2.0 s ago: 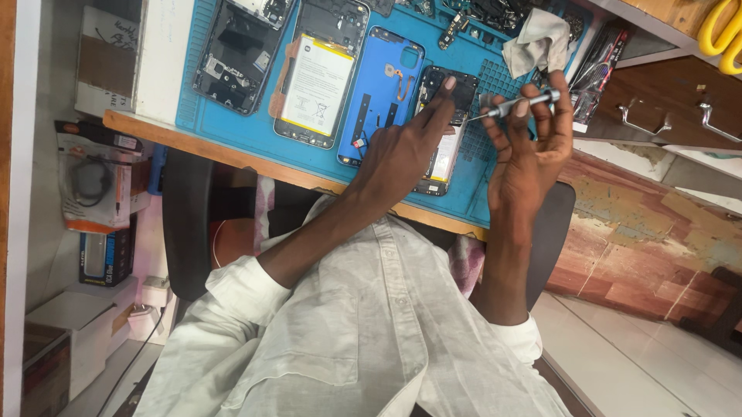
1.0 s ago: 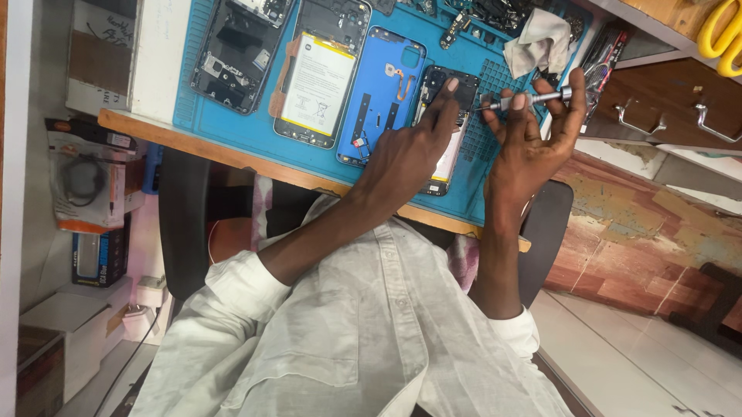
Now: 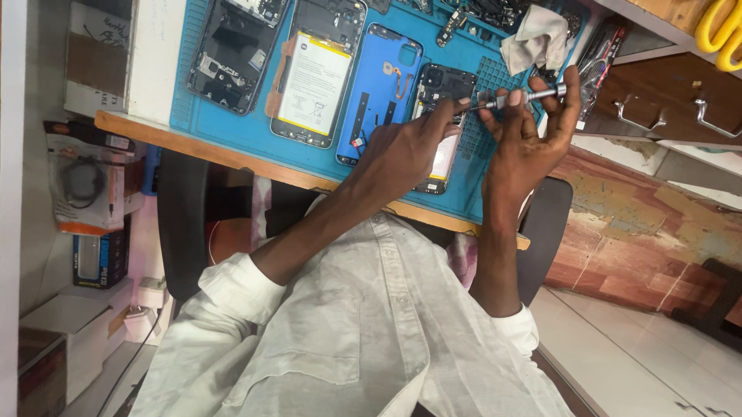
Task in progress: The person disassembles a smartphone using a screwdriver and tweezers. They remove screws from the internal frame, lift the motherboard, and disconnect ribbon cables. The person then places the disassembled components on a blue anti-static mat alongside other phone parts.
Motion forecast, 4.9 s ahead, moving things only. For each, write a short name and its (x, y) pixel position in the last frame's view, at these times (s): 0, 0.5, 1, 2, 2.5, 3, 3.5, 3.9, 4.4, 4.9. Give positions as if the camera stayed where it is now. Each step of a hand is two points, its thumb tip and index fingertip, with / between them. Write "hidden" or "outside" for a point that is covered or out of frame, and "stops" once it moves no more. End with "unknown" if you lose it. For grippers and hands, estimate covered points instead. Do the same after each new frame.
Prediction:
silver-grey precision screwdriver: (522, 98) (521, 100) (521, 101) (522, 102) (524, 100) (524, 101) (519, 100) (497, 110) (498, 103) (502, 105)
right hand: (514, 93)/(571, 70) (513, 100)/(558, 75) (511, 102)/(562, 74) (512, 104)/(569, 78) (504, 100)/(575, 79) (503, 102)/(579, 78) (497, 102)/(565, 77) (494, 119)/(518, 89) (504, 116)/(523, 79) (491, 115)/(526, 78)

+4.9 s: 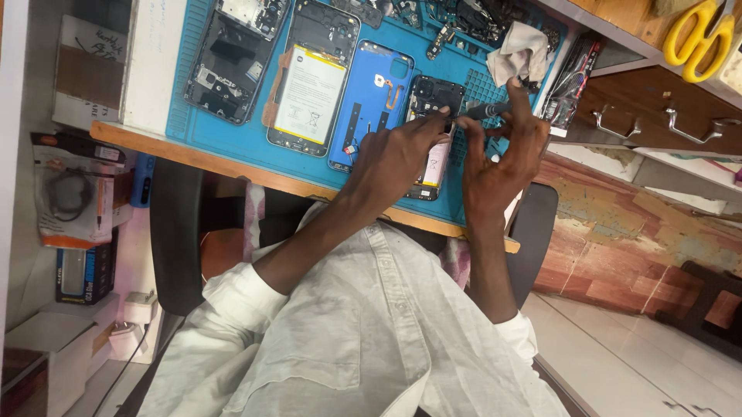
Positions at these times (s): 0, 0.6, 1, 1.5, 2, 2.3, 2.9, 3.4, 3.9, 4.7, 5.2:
silver-grey precision screwdriver: (487, 111) (499, 111) (497, 124) (489, 126) (509, 85) (499, 68) (495, 69) (485, 69) (467, 70) (475, 62) (508, 100)
left hand: (439, 139)/(444, 110) (437, 139)/(445, 109) (430, 136)/(444, 112) (430, 135)/(444, 112) (436, 134)/(443, 121) (441, 137)/(443, 123) (442, 138)/(440, 129) (438, 137)/(440, 126) (437, 134)/(438, 125) (433, 115)/(430, 107) (433, 110)/(437, 99)
right hand: (476, 121)/(508, 86) (477, 118)/(538, 92) (476, 131)/(552, 107) (467, 132)/(541, 104) (494, 87)/(563, 60) (479, 70)/(549, 37) (473, 72)/(543, 43) (466, 76)/(517, 45) (468, 82)/(490, 37) (472, 77)/(507, 25) (495, 105)/(564, 72)

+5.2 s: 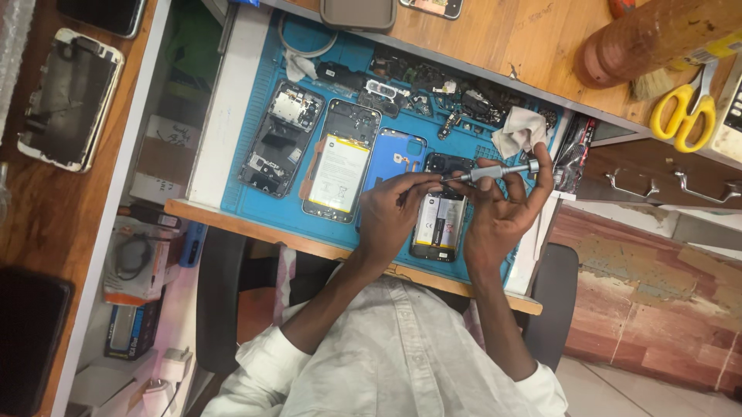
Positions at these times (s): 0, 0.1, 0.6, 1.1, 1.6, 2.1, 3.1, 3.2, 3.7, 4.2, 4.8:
silver-grey precision screwdriver: (494, 171) (491, 172) (487, 172) (518, 162) (515, 153) (498, 154) (486, 153) (487, 153) (505, 164) (503, 165) (514, 168)
left hand: (431, 182)/(434, 173) (432, 182)/(436, 173) (434, 185)/(442, 168) (437, 185)/(442, 169) (448, 192)/(448, 179) (448, 192)/(448, 180) (457, 180)/(458, 173) (461, 172)/(462, 165) (452, 172)/(454, 160) (446, 172)/(452, 161) (453, 175)/(454, 152)
right hand: (482, 176)/(538, 147) (480, 178)/(538, 149) (473, 178)/(531, 149) (501, 166)/(567, 138) (495, 160)/(557, 125) (486, 162)/(522, 126) (484, 166)/(503, 130) (485, 166)/(506, 130) (491, 170)/(553, 140) (486, 172)/(548, 140) (495, 173)/(560, 146)

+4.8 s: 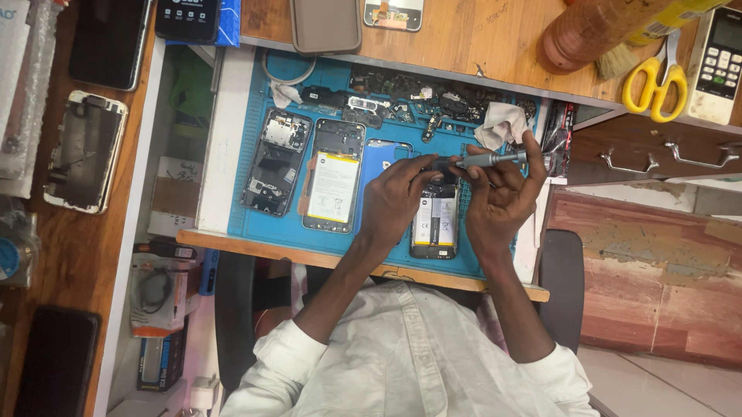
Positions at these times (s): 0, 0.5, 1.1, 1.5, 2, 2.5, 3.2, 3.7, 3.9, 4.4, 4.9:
silver-grey precision screwdriver: (489, 160) (488, 154) (492, 156) (490, 161) (505, 154) (496, 150) (505, 148) stops
left hand: (435, 175)/(433, 153) (437, 173)/(442, 160) (438, 175)/(439, 163) (437, 173)/(438, 161) (433, 174)/(430, 143) (427, 167)/(427, 156) (431, 170)/(430, 158) (442, 191)/(439, 174) stops
right hand: (473, 167)/(529, 133) (474, 162)/(530, 126) (478, 164)/(535, 131) (479, 168)/(531, 136) (494, 161)/(543, 131) (487, 158)/(528, 119) (488, 152)/(538, 122) (491, 141)/(533, 123) (490, 140)/(532, 122) (488, 142)/(531, 121) (493, 145)/(535, 125)

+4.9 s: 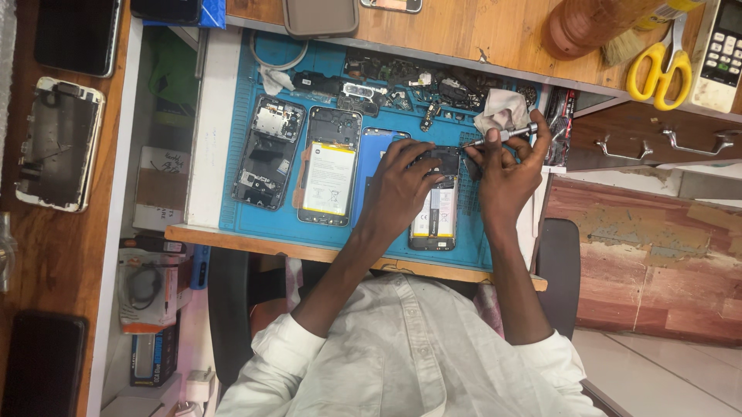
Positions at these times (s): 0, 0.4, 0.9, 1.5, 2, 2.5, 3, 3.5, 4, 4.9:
silver-grey precision screwdriver: (503, 136) (502, 135) (503, 136) (475, 139) (475, 134) (427, 175) (409, 203) (435, 183) (425, 174) (475, 161)
left hand: (441, 180)/(437, 163) (441, 180)/(437, 162) (439, 180)/(436, 163) (437, 172)/(434, 154) (330, 165)/(326, 151) (352, 180)/(345, 162) (373, 214)/(368, 183) (367, 197)/(370, 186) (375, 211)/(376, 196) (372, 201)/(372, 195)
right hand: (492, 132)/(534, 110) (491, 133)/(534, 110) (490, 136)/(537, 108) (480, 153)/(482, 118) (480, 148)/(486, 110) (421, 185)/(449, 140) (406, 213)/(412, 170) (423, 192)/(457, 146) (411, 184)/(450, 140) (461, 167)/(503, 134)

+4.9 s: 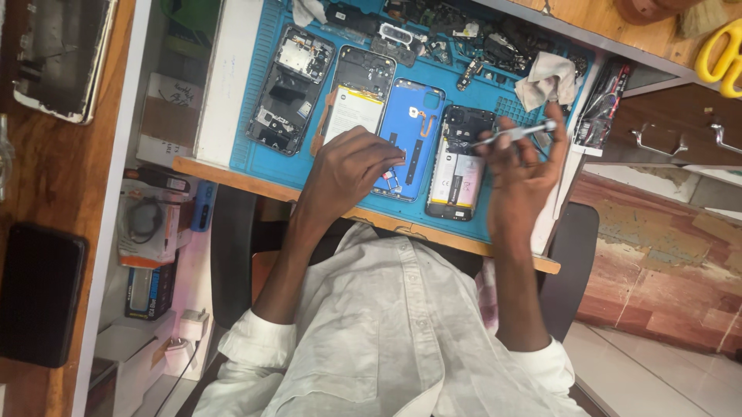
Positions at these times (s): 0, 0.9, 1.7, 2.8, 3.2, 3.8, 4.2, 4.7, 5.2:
silver-grey precision screwdriver: (515, 134) (513, 124) (491, 129) (507, 134) (482, 148) (457, 158) (452, 161) (487, 131) (495, 94)
left hand: (397, 164)/(398, 156) (396, 159)/(395, 148) (398, 161)/(393, 153) (435, 162)/(430, 153) (433, 165)/(426, 155) (430, 164)/(427, 154) (427, 165)/(425, 154) (432, 152)/(429, 122) (380, 107)/(382, 95)
right hand: (500, 138)/(551, 108) (489, 134)/(551, 94) (487, 142)/(498, 106) (487, 141)/(556, 108) (471, 156)/(530, 118) (466, 163)/(497, 134) (462, 166)/(482, 139) (490, 139)/(539, 107) (483, 103)/(537, 69)

